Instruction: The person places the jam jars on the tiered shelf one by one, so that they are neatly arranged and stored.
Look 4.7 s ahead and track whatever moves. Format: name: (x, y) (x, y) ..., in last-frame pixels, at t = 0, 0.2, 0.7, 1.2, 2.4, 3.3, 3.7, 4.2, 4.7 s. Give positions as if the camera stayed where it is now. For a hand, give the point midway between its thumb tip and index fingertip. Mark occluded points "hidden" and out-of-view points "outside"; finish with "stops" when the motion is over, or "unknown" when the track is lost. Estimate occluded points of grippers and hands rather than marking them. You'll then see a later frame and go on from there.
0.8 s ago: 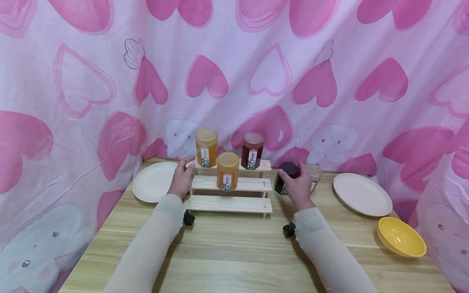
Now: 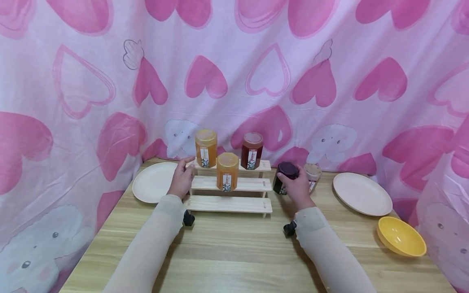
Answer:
dark purple jam jar: (284, 178) (284, 178) (283, 181) (285, 182) (249, 195) (217, 197) (211, 196) (206, 195) (206, 195)
right hand: (289, 169) (288, 169) (287, 172) (288, 172) (250, 185) (215, 187) (209, 186) (205, 185) (205, 185)

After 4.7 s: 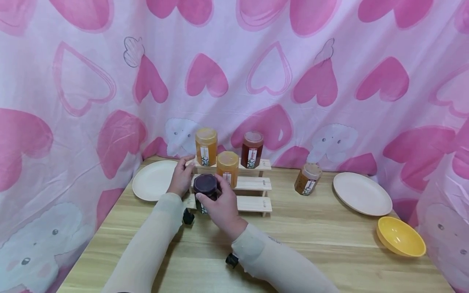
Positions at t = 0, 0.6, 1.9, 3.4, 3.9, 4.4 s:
right hand: (205, 183) (203, 184) (230, 184) (315, 164) (312, 168) (313, 169)

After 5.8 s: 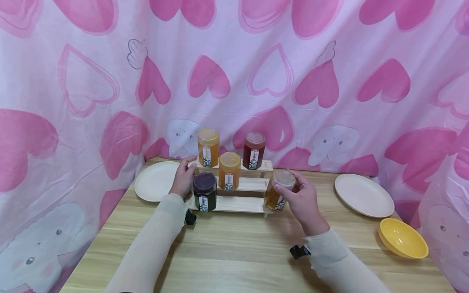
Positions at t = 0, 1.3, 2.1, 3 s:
amber-brown jam jar: (279, 191) (259, 197) stops
right hand: (281, 178) (257, 185) stops

